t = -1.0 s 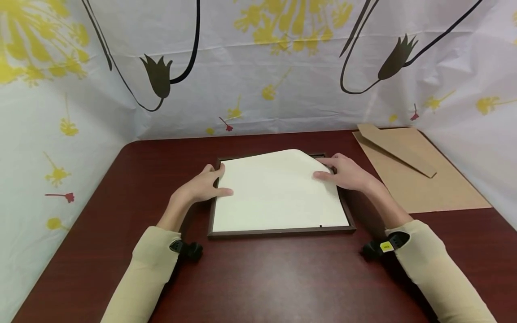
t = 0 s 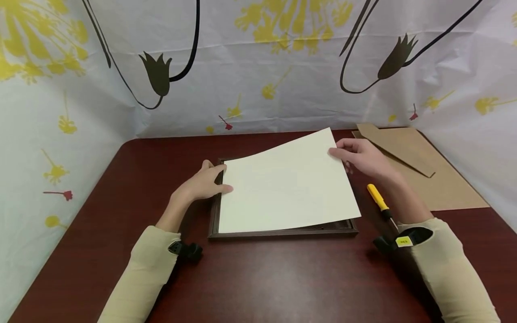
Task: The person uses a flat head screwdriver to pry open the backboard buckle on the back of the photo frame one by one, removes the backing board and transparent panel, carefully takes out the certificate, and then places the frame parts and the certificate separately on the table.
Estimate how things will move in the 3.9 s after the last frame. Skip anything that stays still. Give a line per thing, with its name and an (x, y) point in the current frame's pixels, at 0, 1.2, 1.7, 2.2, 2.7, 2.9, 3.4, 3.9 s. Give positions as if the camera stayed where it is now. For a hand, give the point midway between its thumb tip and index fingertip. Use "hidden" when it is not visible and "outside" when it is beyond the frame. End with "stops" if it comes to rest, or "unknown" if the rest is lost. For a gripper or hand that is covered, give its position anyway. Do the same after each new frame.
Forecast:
cream paper certificate: (284, 187) (279, 185) (265, 180) (256, 184) (267, 198) (270, 180) (254, 141) (251, 128)
left hand: (233, 175) (282, 179) (296, 188) (297, 191) (282, 177) (270, 166) (209, 139) (177, 121)
right hand: (336, 154) (312, 159) (300, 173) (293, 184) (290, 182) (293, 175) (309, 154) (315, 152)

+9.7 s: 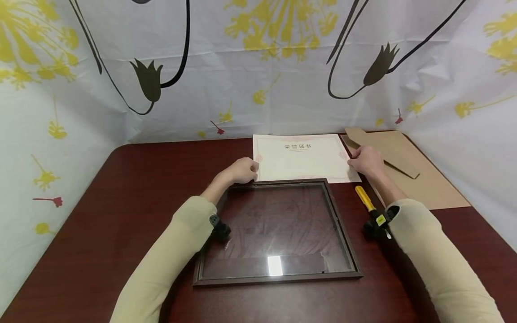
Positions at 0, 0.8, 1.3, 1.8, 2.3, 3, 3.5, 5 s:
left hand: (255, 173) (248, 167) (226, 171) (214, 185) (214, 193) (214, 184) (212, 180) (214, 193)
right hand: (356, 160) (351, 158) (333, 171) (326, 182) (329, 186) stops

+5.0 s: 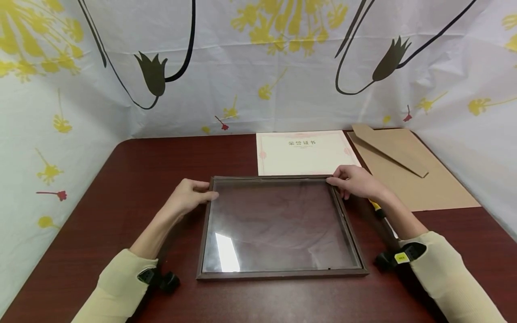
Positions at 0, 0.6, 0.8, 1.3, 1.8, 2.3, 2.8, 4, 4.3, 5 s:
transparent plastic panel: (276, 223) (277, 225) (277, 225) (276, 224) (275, 221) (269, 213) (265, 201) (225, 173) (207, 153) (191, 143)
left hand: (218, 190) (219, 191) (219, 192) (223, 188) (225, 186) (218, 177) (213, 171) (173, 143) (158, 127) (146, 116)

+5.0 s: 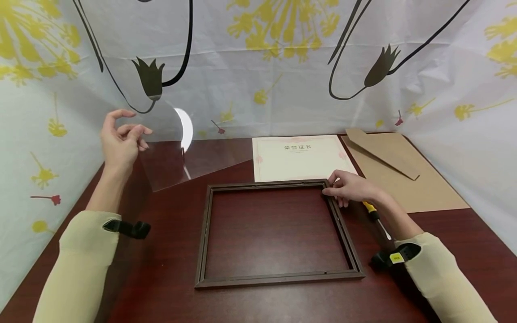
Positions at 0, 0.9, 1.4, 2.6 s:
transparent plastic panel: (187, 146) (189, 161) (192, 165) (205, 166)
left hand: (143, 119) (144, 133) (152, 145) (167, 162)

